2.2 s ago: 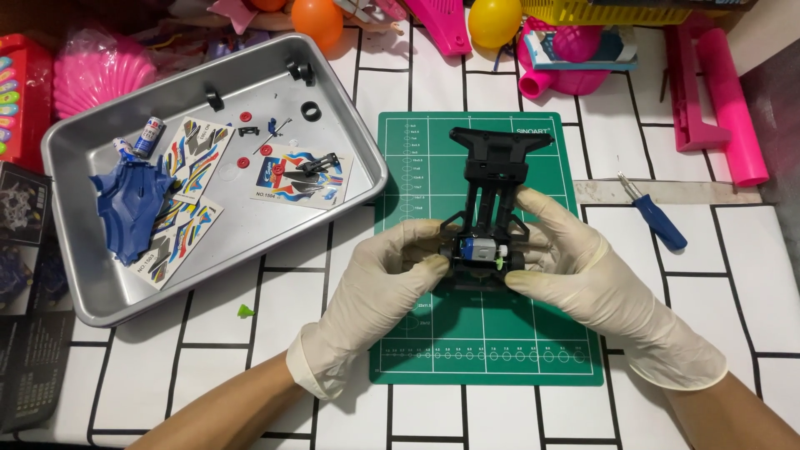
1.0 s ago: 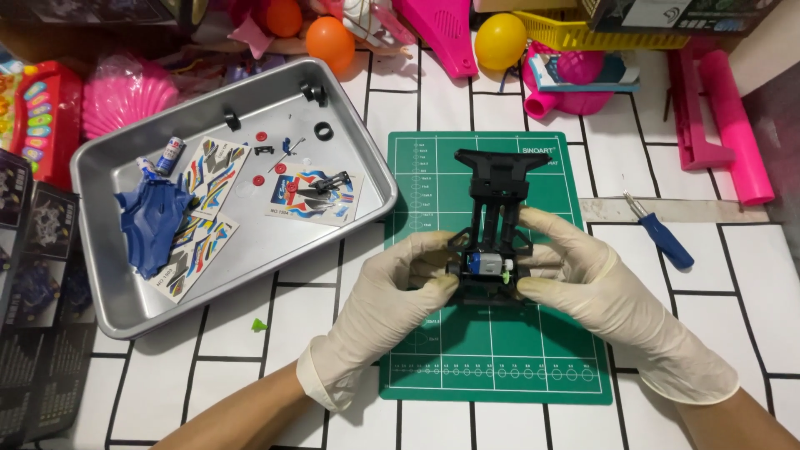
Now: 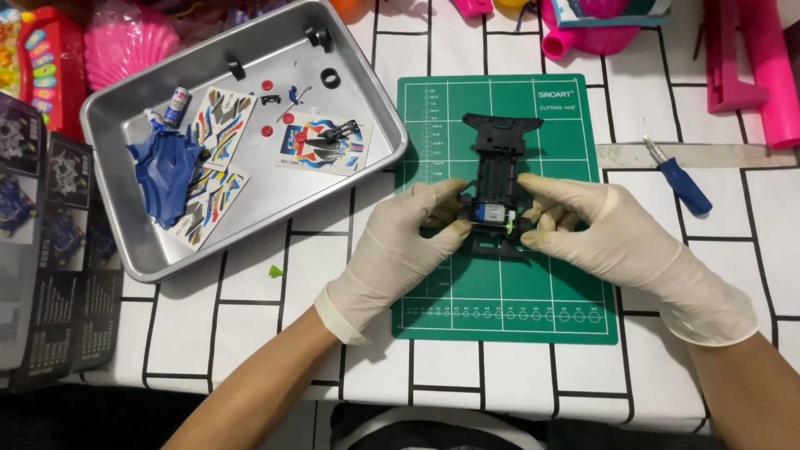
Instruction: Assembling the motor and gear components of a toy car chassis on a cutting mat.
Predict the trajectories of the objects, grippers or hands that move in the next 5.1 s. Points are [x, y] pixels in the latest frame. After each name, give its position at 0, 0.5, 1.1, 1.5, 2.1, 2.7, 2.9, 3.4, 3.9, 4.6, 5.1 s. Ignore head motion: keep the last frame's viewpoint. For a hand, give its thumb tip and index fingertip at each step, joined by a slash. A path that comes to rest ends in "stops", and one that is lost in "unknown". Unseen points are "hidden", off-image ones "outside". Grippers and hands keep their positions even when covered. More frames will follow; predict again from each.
thin metal axle rod: [294, 104] [294, 104] [294, 104] hidden hidden hidden [549, 197] [570, 172] [556, 181] [528, 204] [521, 212]
small black wheel hub: [312, 36] [312, 36] [312, 36] [312, 36] [312, 36] [312, 36] [312, 36] [312, 36] [316, 35] [524, 198] [511, 214]
left hand: [465, 226]/[468, 183] [478, 228]/[470, 187] [454, 197]/[451, 173] [304, 111]/[289, 96] [307, 107]/[273, 94] [538, 221]/[539, 212] [547, 214]/[544, 197] [301, 38]/[310, 34] [316, 44]/[316, 31] [516, 209]/[520, 176] [503, 226]/[511, 198]
right hand: [527, 242]/[518, 177] [529, 238]/[518, 182] [531, 230]/[524, 179] [555, 191]/[560, 152] [575, 183]/[571, 152] [520, 249]/[524, 202] [546, 231]/[545, 199] [586, 186]/[555, 172] [555, 179]/[548, 172] [542, 205]/[536, 204] [535, 228]/[527, 218]

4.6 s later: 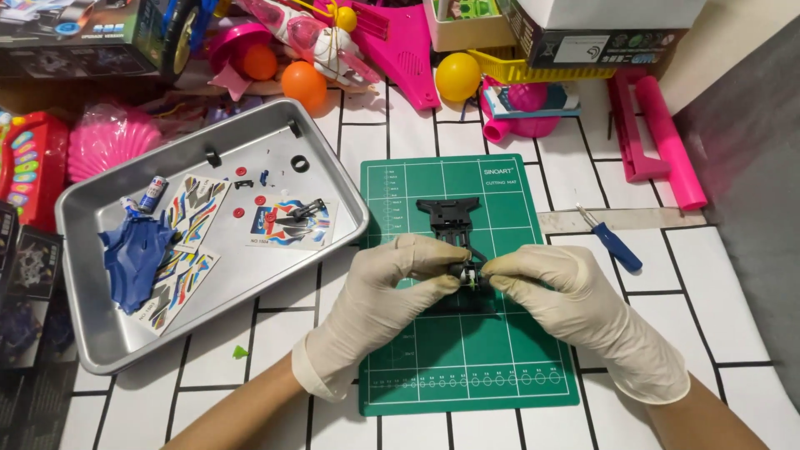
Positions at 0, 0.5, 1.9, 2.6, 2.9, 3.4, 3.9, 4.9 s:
thin metal axle rod: [479, 273] [470, 277] [479, 293] hidden hidden hidden hidden hidden
small black wheel hub: [466, 271] [459, 285] [476, 304] [468, 299] [467, 301] [464, 301] [460, 301] [458, 292]
left hand: [464, 280]/[464, 250] [455, 295]/[460, 269] [463, 311]/[468, 289] [463, 310]/[463, 285] [461, 315]/[463, 288] [454, 335]/[460, 307] [452, 314]/[452, 282] [449, 302]/[449, 277]
right hand: [490, 273]/[484, 273] [485, 295]/[477, 286] [491, 304]/[483, 317] [482, 302]/[479, 298] [489, 299]/[484, 301] [479, 313]/[473, 324] [472, 302]/[477, 294] [473, 301]/[459, 298]

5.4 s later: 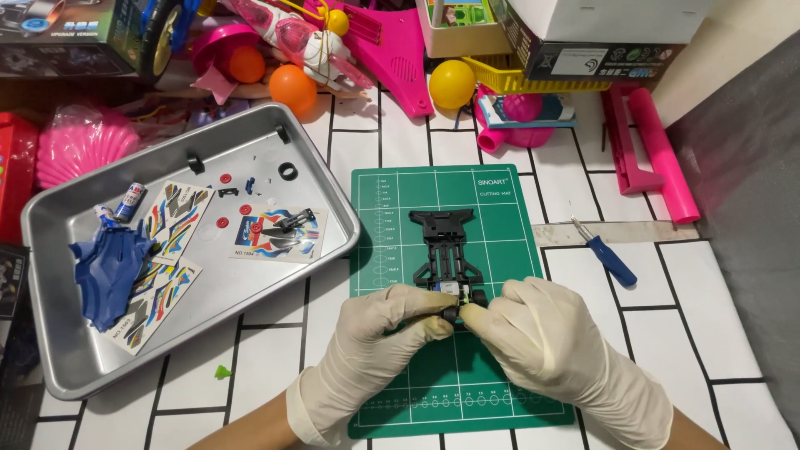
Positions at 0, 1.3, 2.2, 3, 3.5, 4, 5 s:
small black wheel hub: [451, 314] [456, 323] [455, 327] [453, 321] [460, 334] [458, 328] [485, 293]
black rubber tire ring: [288, 171] [288, 171] [288, 171] [288, 171] [288, 171] [288, 171] [349, 188]
left hand: [449, 333]/[450, 301] [452, 334]/[455, 307] [456, 343]/[455, 317] [451, 336]/[451, 314] [454, 352]/[456, 323] [462, 350]/[456, 302] [349, 198]/[353, 177]
right hand: [479, 306]/[472, 309] [489, 324]/[474, 314] [488, 327]/[475, 323] [490, 325]/[469, 313] [470, 337]/[468, 340] [478, 318]/[472, 321] [498, 292]/[492, 287]

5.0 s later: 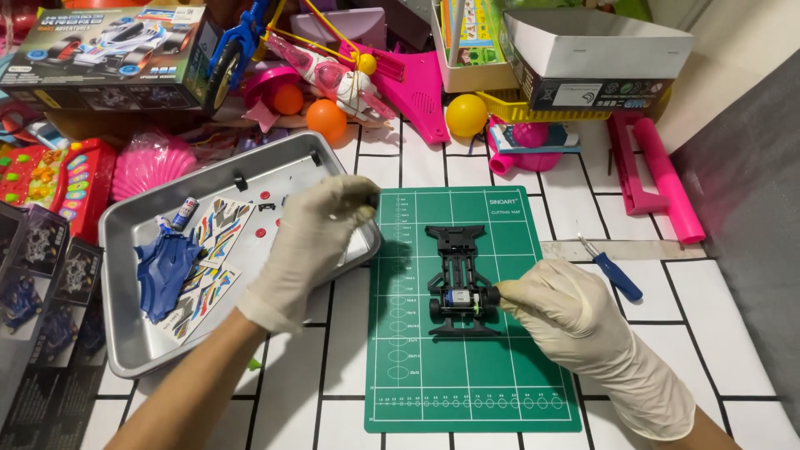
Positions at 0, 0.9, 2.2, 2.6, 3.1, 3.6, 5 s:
small black wheel hub: [491, 295] [479, 313] [478, 321] [476, 320] [475, 321] [472, 323] [474, 328]
black rubber tire ring: [372, 200] [471, 311] [472, 318] [469, 317] [469, 318] [467, 319] [470, 326]
left hand: [372, 210]/[376, 191] [467, 323]/[470, 294] [471, 333]/[470, 305] [468, 330]/[466, 305] [471, 333]/[464, 311] [471, 336]/[461, 314] [466, 338]/[472, 322]
right hand: [504, 294]/[497, 289] [485, 314]/[487, 312] [487, 324]/[485, 323] [485, 322]/[486, 323] [482, 323]/[484, 321] [481, 324]/[483, 319] [482, 328]/[485, 326]

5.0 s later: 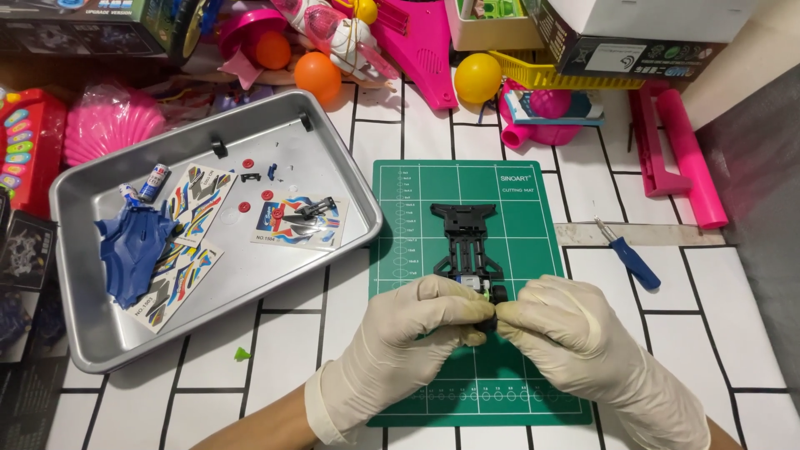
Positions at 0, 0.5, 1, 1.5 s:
left hand: [476, 334]/[486, 317] [485, 334]/[474, 311] [481, 329]/[481, 284] [479, 330]/[475, 297]

